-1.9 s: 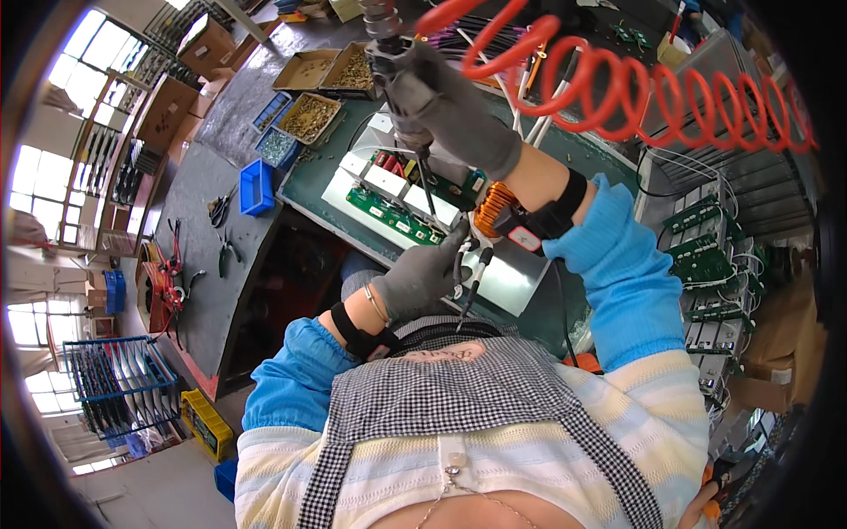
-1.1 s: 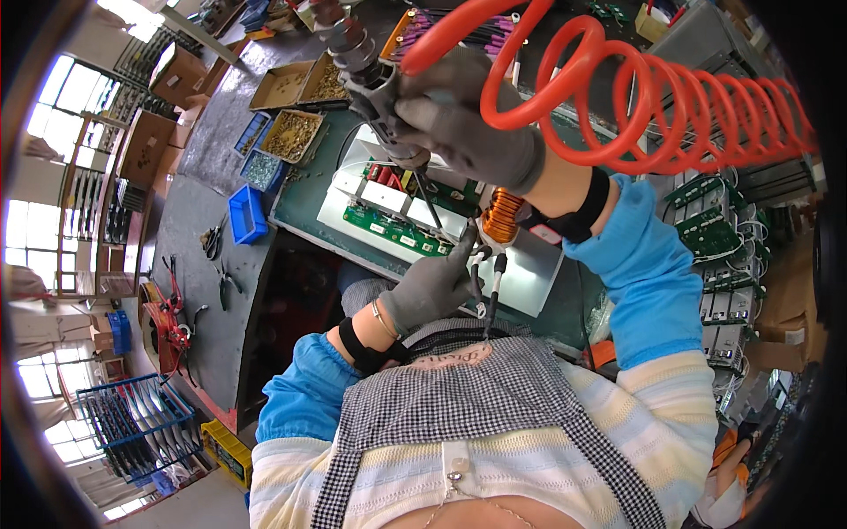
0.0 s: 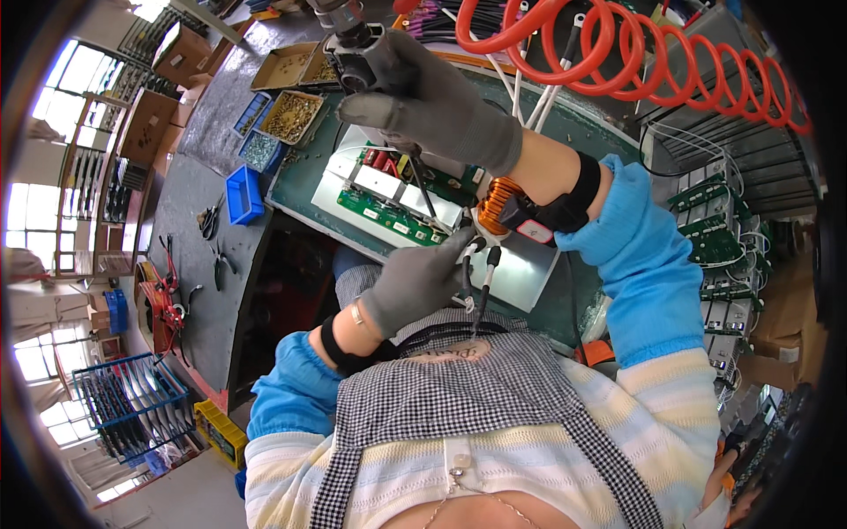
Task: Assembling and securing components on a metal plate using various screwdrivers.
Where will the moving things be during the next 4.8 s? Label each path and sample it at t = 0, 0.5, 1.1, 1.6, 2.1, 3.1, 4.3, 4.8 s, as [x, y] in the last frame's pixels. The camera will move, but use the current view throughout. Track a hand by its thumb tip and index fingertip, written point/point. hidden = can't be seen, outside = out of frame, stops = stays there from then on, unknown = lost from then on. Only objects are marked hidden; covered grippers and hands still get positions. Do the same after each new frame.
silver pneumatic screwdriver: [367, 69] [368, 57] [366, 52] [384, 60] [401, 83] [386, 78] [396, 61] [403, 54]
left hand: [461, 271]/[466, 233] [432, 235]/[439, 193] [434, 224]/[432, 205] [439, 224]/[444, 208] [436, 220]/[441, 204] [457, 278]/[465, 234] [459, 278]/[461, 261] [436, 268]/[446, 235]
right hand: [346, 115]/[353, 75] [346, 108]/[360, 66] [344, 106]/[360, 71] [361, 86]/[368, 58] [387, 43]/[380, 39] [367, 123]/[358, 98] [370, 126]/[352, 104] [370, 103]/[349, 79]

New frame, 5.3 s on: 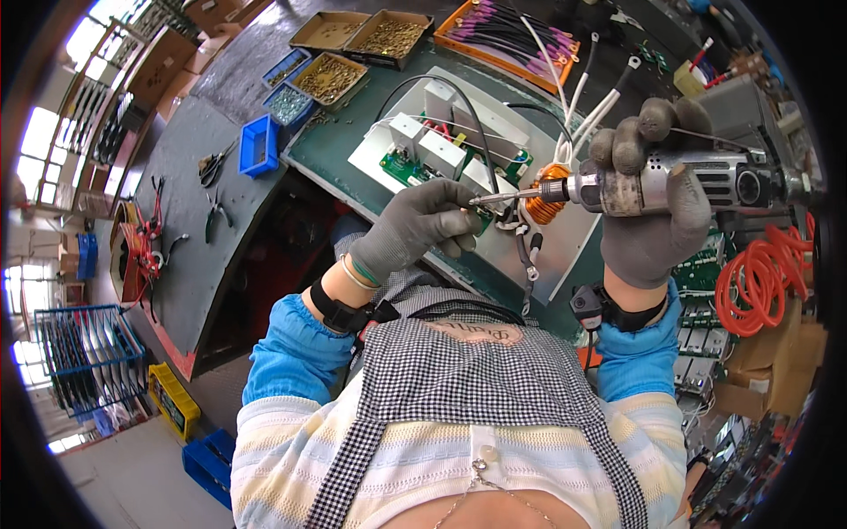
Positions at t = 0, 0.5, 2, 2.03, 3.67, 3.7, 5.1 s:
silver pneumatic screwdriver: [662, 185] [650, 203] [699, 206] [701, 206] [553, 154] [548, 145] [670, 281]
small brass screw: [472, 202] [487, 210] [542, 166] [543, 166] hidden hidden hidden
left hand: [468, 217]/[474, 202] [474, 228]/[482, 199] [479, 262]/[471, 249] [478, 261]/[469, 249] [492, 230]/[475, 248] [492, 230]/[474, 247] [312, 88]/[313, 76]
right hand: [683, 180]/[693, 95] [674, 189]/[679, 135] [752, 213]/[751, 180] [753, 214]/[752, 180] [500, 181]/[507, 126] [490, 178]/[494, 124] [681, 268]/[712, 217]

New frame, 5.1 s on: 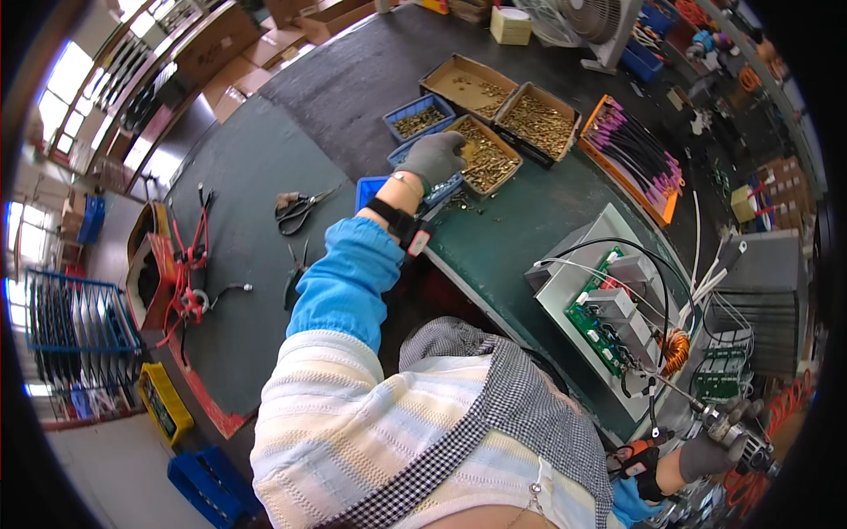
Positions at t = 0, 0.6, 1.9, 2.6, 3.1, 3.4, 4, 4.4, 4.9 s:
silver pneumatic screwdriver: [732, 436] [680, 512] [709, 489] [716, 492] [721, 457] [729, 429] [743, 419] [743, 406] [733, 399]
black-sleeved coil lead with ring terminal: [652, 410] [652, 410] [652, 410] [652, 410] [652, 410] [652, 410] [640, 393] [624, 384] [621, 383]
small brass screw: hidden hidden hidden hidden [688, 375] [684, 364] [700, 352] [685, 353] [663, 372]
left hand: [460, 162]/[458, 144] [439, 107]/[442, 99] [513, 69]/[515, 65] [686, 355]/[677, 353] [693, 376]/[687, 364] [673, 371]/[689, 351] [623, 418]/[609, 417] [591, 378]/[589, 368] [616, 364]/[609, 368]
right hand: [740, 435]/[758, 405] [693, 513]/[716, 492] [712, 503]/[736, 488] [719, 498]/[743, 475] [729, 470]/[749, 451] [744, 435]/[754, 421] [757, 438]/[765, 416] [760, 415]/[768, 399] [754, 404]/[765, 378]

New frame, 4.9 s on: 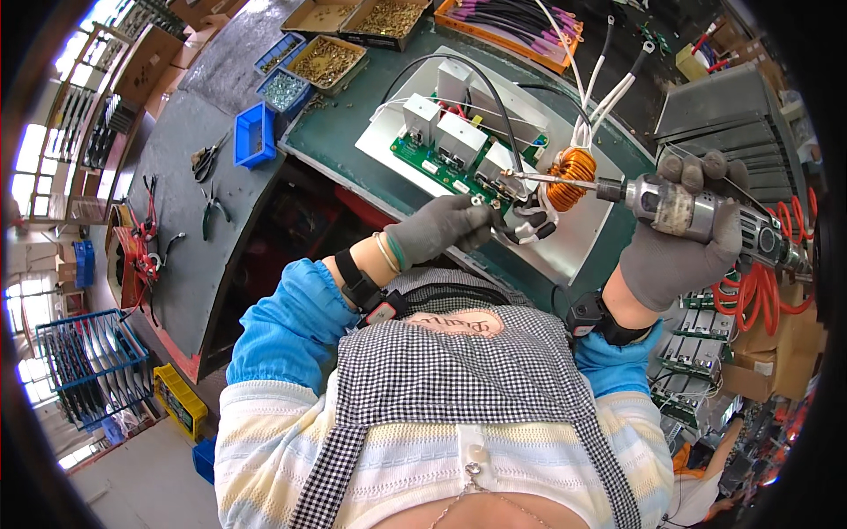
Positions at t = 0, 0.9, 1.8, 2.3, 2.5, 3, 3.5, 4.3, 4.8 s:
silver pneumatic screwdriver: [684, 212] [601, 189] [564, 143] [579, 155] [644, 178] [653, 324] [601, 237] [621, 405] [635, 422]
small brass screw: [510, 173] [462, 197] hidden hidden hidden hidden hidden hidden hidden
small brass screw: hidden hidden hidden hidden hidden hidden hidden [500, 211] [538, 282]
left hand: [490, 205]/[494, 218] [492, 207]/[491, 224] [498, 213]/[485, 228] [461, 209]/[454, 226] [328, 109]/[340, 109] [292, 65]/[304, 60] [282, 42]/[285, 45] [477, 215]/[498, 210] [527, 277]/[544, 265]
right hand: [731, 214]/[734, 166] [562, 178]/[586, 121] [506, 150]/[520, 103] [527, 156]/[544, 103] [618, 173]/[647, 115] [676, 315]/[712, 285] [640, 283]/[729, 224] [643, 441]/[724, 412] [659, 436]/[687, 421]

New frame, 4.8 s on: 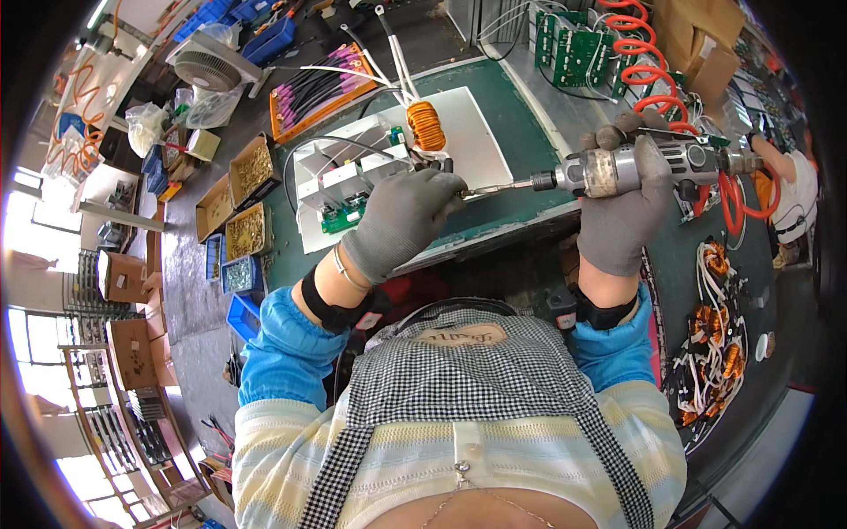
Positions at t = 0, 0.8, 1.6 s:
silver pneumatic screwdriver: [622, 169] [513, 137] [459, 192]
small brass screw: [464, 194] [371, 150] [386, 78]
left hand: [455, 200]/[454, 182] [435, 131]/[481, 141] [437, 218]/[438, 184]
right hand: [646, 148]/[650, 115] [505, 165]/[504, 70] [474, 258]/[463, 210]

